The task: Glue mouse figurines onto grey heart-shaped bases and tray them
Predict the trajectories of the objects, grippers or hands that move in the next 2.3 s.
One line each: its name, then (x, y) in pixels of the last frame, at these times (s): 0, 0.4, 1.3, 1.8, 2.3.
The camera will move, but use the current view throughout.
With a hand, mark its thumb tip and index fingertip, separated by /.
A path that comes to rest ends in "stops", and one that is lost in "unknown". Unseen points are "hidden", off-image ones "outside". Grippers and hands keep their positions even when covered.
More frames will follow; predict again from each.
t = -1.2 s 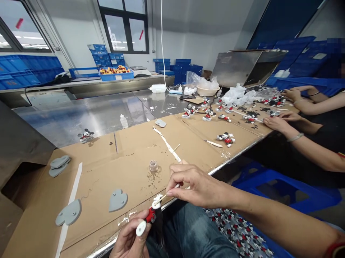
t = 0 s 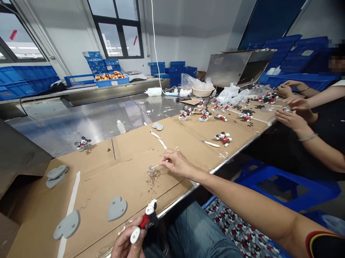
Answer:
mouse figurine with red shorts: hidden (145, 221) (150, 223) (150, 220) (153, 220)
thin wooden glue stick: (160, 165) (165, 192) (160, 167) (159, 166) (158, 219)
right hand: (161, 162)/(163, 166) (163, 191)/(167, 194) (161, 165)/(163, 169) (161, 164)/(163, 168) (158, 218)/(161, 222)

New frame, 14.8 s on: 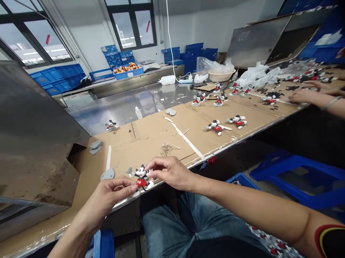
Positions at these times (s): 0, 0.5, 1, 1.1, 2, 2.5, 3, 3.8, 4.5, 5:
mouse figurine with red shorts: (141, 179) (143, 163) (148, 162) (147, 163) (146, 164) (146, 165) stops
left hand: (140, 184)/(140, 186) (142, 168)/(142, 169) (143, 166)/(146, 166) (144, 167)/(146, 167) (144, 170)/(144, 169) (144, 173)/(144, 169) (144, 174)/(144, 173) (143, 174)/(144, 175) (142, 176)/(143, 173) (145, 174)/(146, 174)
right hand: (149, 175)/(146, 173) (150, 167)/(152, 155) (152, 165)/(152, 157) (151, 165)/(151, 158) (153, 166)/(150, 156) (153, 166)/(151, 156) (153, 168)/(150, 160) (154, 165)/(148, 159) (151, 168)/(149, 157) (152, 168)/(150, 157)

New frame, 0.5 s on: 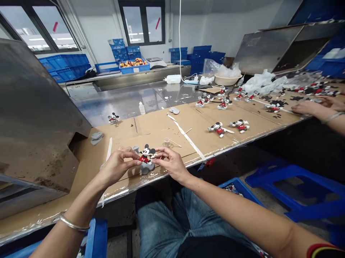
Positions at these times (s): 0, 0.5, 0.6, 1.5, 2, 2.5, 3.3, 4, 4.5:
left hand: (143, 161)/(143, 162) (144, 160)/(147, 160) (145, 161)/(146, 161) (144, 164)/(144, 163) (144, 166)/(145, 163) (144, 168)/(144, 167) (143, 168)/(144, 169) (142, 169)/(143, 167) (146, 168)/(145, 168)

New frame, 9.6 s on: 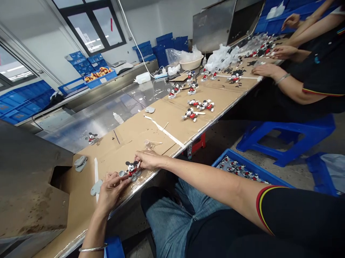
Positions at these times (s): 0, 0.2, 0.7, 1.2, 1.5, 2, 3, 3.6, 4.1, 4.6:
left hand: (130, 180)/(130, 176) (131, 178)/(131, 175) (131, 178)/(131, 180) (130, 179)/(130, 182) (131, 178)/(131, 182) (131, 177)/(130, 184) (131, 176)/(127, 185) (130, 175)/(125, 187) unknown

